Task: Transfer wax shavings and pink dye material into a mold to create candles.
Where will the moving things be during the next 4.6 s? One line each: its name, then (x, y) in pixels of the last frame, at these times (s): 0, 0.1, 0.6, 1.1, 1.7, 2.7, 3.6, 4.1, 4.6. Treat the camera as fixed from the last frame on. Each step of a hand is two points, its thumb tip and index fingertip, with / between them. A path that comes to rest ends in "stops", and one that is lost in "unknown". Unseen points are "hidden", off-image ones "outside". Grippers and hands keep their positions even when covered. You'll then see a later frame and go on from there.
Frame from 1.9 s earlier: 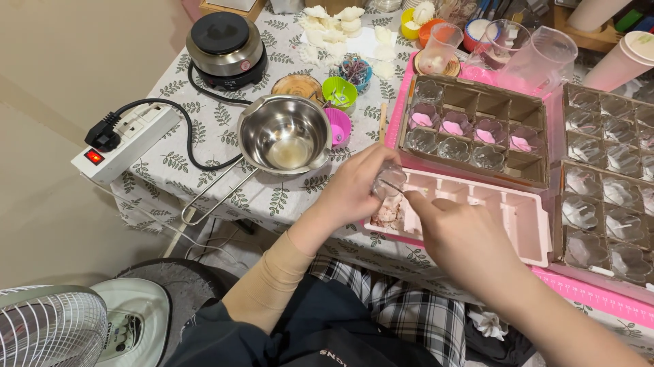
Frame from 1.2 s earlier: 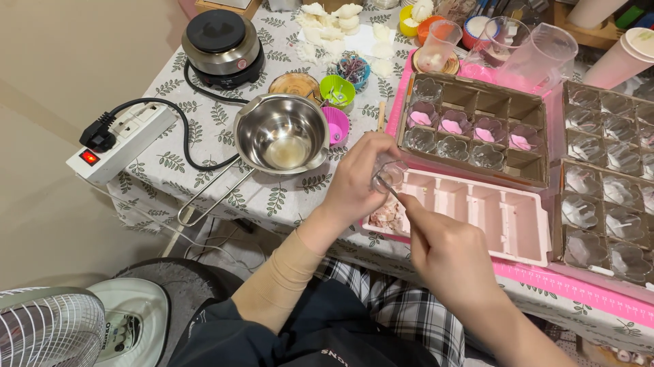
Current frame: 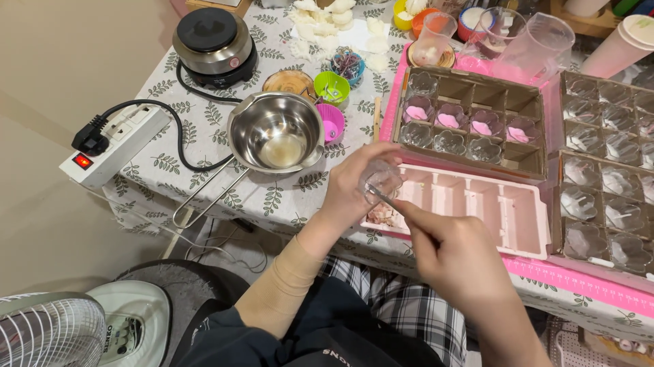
clear flower-shaped glass cup: (380, 181) (378, 183) (385, 183) (391, 175) (379, 178) (343, 177) (354, 184) (353, 184) (375, 160)
thin metal spatula: (383, 197) (389, 201) (391, 199) (403, 194) (405, 197) (408, 194) (420, 219) (421, 210) (462, 224)
left hand: (399, 178)/(391, 151) (400, 178)/(392, 157) (404, 190)/(388, 161) (390, 194)/(385, 143) (400, 181)/(379, 154) (371, 176)/(347, 159) (378, 187)/(357, 168) (376, 188)/(357, 167) (389, 178)/(362, 134)
right hand: (417, 229)/(398, 202) (420, 222)/(408, 202) (413, 239)/(401, 206) (434, 227)/(421, 198) (430, 224)/(417, 203) (445, 223)/(427, 199) (452, 243)/(440, 223) (456, 237)/(445, 216) (485, 254)/(479, 237)

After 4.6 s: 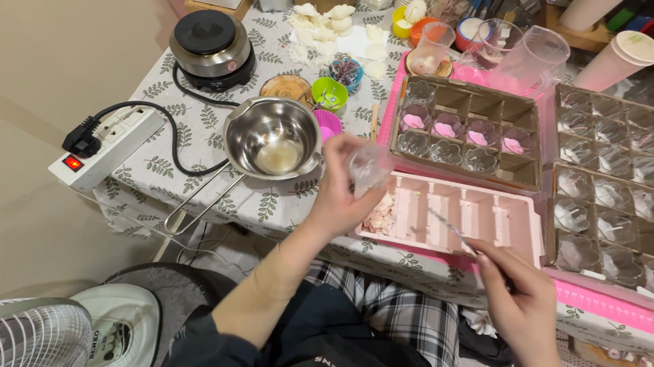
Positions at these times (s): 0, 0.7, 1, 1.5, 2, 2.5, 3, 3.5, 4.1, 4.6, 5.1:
clear flower-shaped glass cup: (369, 167) (530, 149) (540, 152) (521, 166) stops
flower-shaped glass cup with pink wax residue: (415, 118) (415, 118) (415, 118) (415, 118) (414, 118) (412, 117) (410, 122) (422, 125) (443, 131) (447, 202) (433, 190)
thin metal spatula: (455, 231) (551, 258) (553, 251) (551, 252) (541, 248) (543, 250) (548, 246) (513, 233) (523, 241) (493, 182) (462, 199)
left hand: (383, 186)/(357, 141) (515, 178)/(521, 139) (522, 183)/(546, 145) (489, 142)/(526, 126) (413, 129)/(408, 103) (404, 125)/(397, 99) (417, 132)/(408, 103) (423, 139)/(409, 98) (443, 155)/(439, 120) (448, 227)/(447, 179) (430, 206)/(437, 174)
right hand: (477, 262)/(471, 245) (560, 285)/(543, 261) (559, 281)/(540, 260) (557, 282)/(539, 262) (548, 279)/(531, 261) (550, 282)/(532, 262) (556, 278)/(542, 261) (521, 264)/(518, 248) (531, 282)/(531, 266) (498, 215)/(480, 200) (485, 233)/(481, 210)

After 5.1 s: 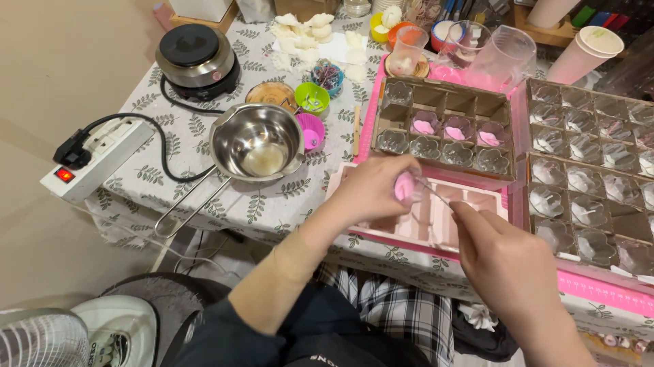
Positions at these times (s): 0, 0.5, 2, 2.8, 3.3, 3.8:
flower-shaped glass cup with pink wax residue: (410, 188) (411, 175) (401, 186) (402, 176) (403, 175) (415, 181)
thin metal spatula: (436, 195) (425, 180) (421, 181) (421, 183) (421, 179) (436, 185)
left hand: (410, 204)/(415, 173) (415, 189)/(416, 166) (408, 203)/(411, 168) (414, 191)/(412, 161) (418, 192)/(418, 162) (400, 193)/(428, 163)
right hand: (460, 226)/(455, 204) (428, 212)/(445, 211) (452, 205)/(444, 194) (443, 202)/(445, 201) (440, 182)/(438, 181) (456, 194)/(453, 188)

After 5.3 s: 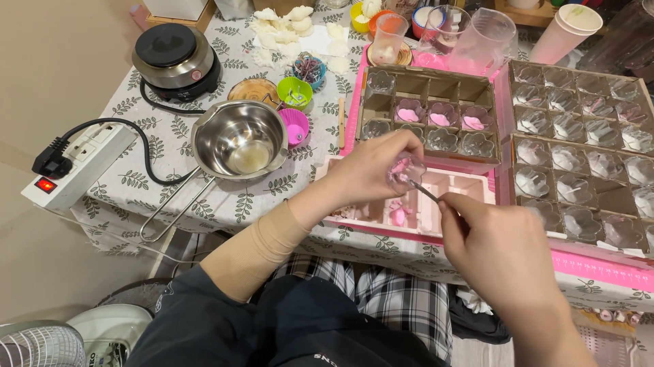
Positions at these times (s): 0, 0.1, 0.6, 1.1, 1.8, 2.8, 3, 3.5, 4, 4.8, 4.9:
thin metal spatula: (424, 191) (425, 189) (422, 177) (424, 172) (421, 174) (434, 188) (439, 185) (429, 185) (430, 181) (435, 185) (441, 176)
left hand: (409, 185)/(418, 155) (409, 188)/(416, 154) (413, 179)/(422, 155) (412, 174)/(422, 152) (406, 186)/(417, 164) (405, 182)/(432, 169) (400, 178)/(431, 167) (407, 187)/(434, 170) (413, 181)/(429, 162) (398, 183)/(423, 167) (401, 186)/(429, 161)
right hand: (446, 208)/(445, 202) (443, 204)/(442, 198) (445, 189)/(438, 187) (444, 181)/(436, 183) (440, 184)/(438, 179) (463, 203)/(456, 191) (472, 206)/(464, 194) (452, 206)/(448, 196) (460, 201)/(455, 191) (468, 211)/(464, 197) (470, 202)/(466, 190)

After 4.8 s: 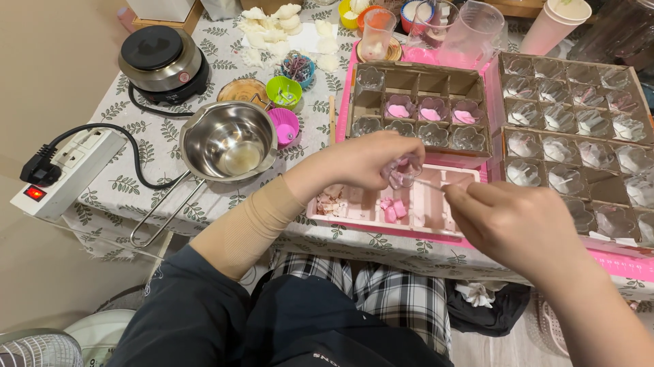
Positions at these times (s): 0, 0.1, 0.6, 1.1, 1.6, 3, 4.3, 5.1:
flower-shaped glass cup with pink wax residue: (402, 170) (404, 171) (398, 176) (409, 165) (411, 166) (409, 170) (395, 153) (387, 161)
thin metal spatula: (424, 182) (429, 174) (423, 178) (422, 171) (424, 166) (419, 180) (415, 205) (436, 199)
left hand: (389, 181)/(413, 165) (392, 184)/(419, 158) (380, 192)/(405, 175) (405, 170)/(413, 141) (409, 177)/(419, 144) (400, 168)/(423, 153) (403, 167)/(410, 139) (403, 175)/(404, 152)
right hand: (457, 208)/(453, 193) (459, 199)/(455, 187) (460, 209)/(453, 187) (437, 205)/(438, 192) (450, 188)/(440, 176) (442, 206)/(434, 190) (435, 228)/(437, 214) (472, 229)/(463, 212)

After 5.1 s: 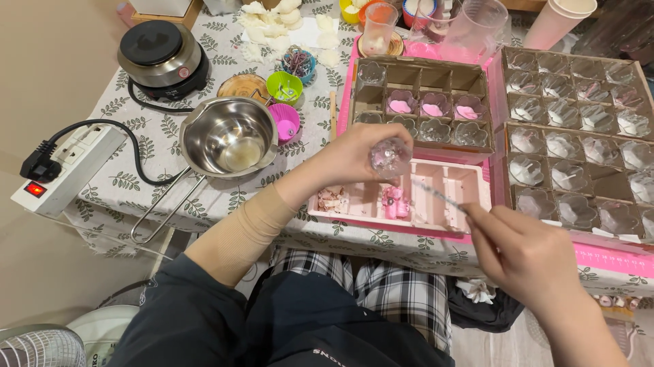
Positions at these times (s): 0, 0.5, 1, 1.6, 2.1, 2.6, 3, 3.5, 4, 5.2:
flower-shaped glass cup with pink wax residue: (389, 157) (402, 167) (394, 182) (400, 186) (402, 186) (402, 182) (406, 180) (415, 175) (405, 178) (395, 182)
thin metal spatula: (439, 196) (418, 169) (404, 192) (408, 194) (410, 197) (412, 197) (414, 194) (419, 190) (412, 193) (408, 193)
left hand: (406, 171)/(407, 148) (418, 181)/(417, 161) (402, 205)/(410, 182) (407, 205)/(415, 179) (413, 200)/(421, 174) (409, 199)/(421, 171) (414, 203)/(426, 169) (415, 191)/(433, 160) (407, 197)/(421, 162) (400, 192)/(398, 158)
right hand: (476, 226)/(466, 209) (443, 205)/(436, 177) (447, 223)/(423, 193) (452, 228)/(430, 194) (446, 233)/(429, 198) (444, 235)/(432, 201) (441, 229)/(431, 202) (442, 225)/(436, 204) (434, 217)/(428, 200) (438, 221)/(424, 206)

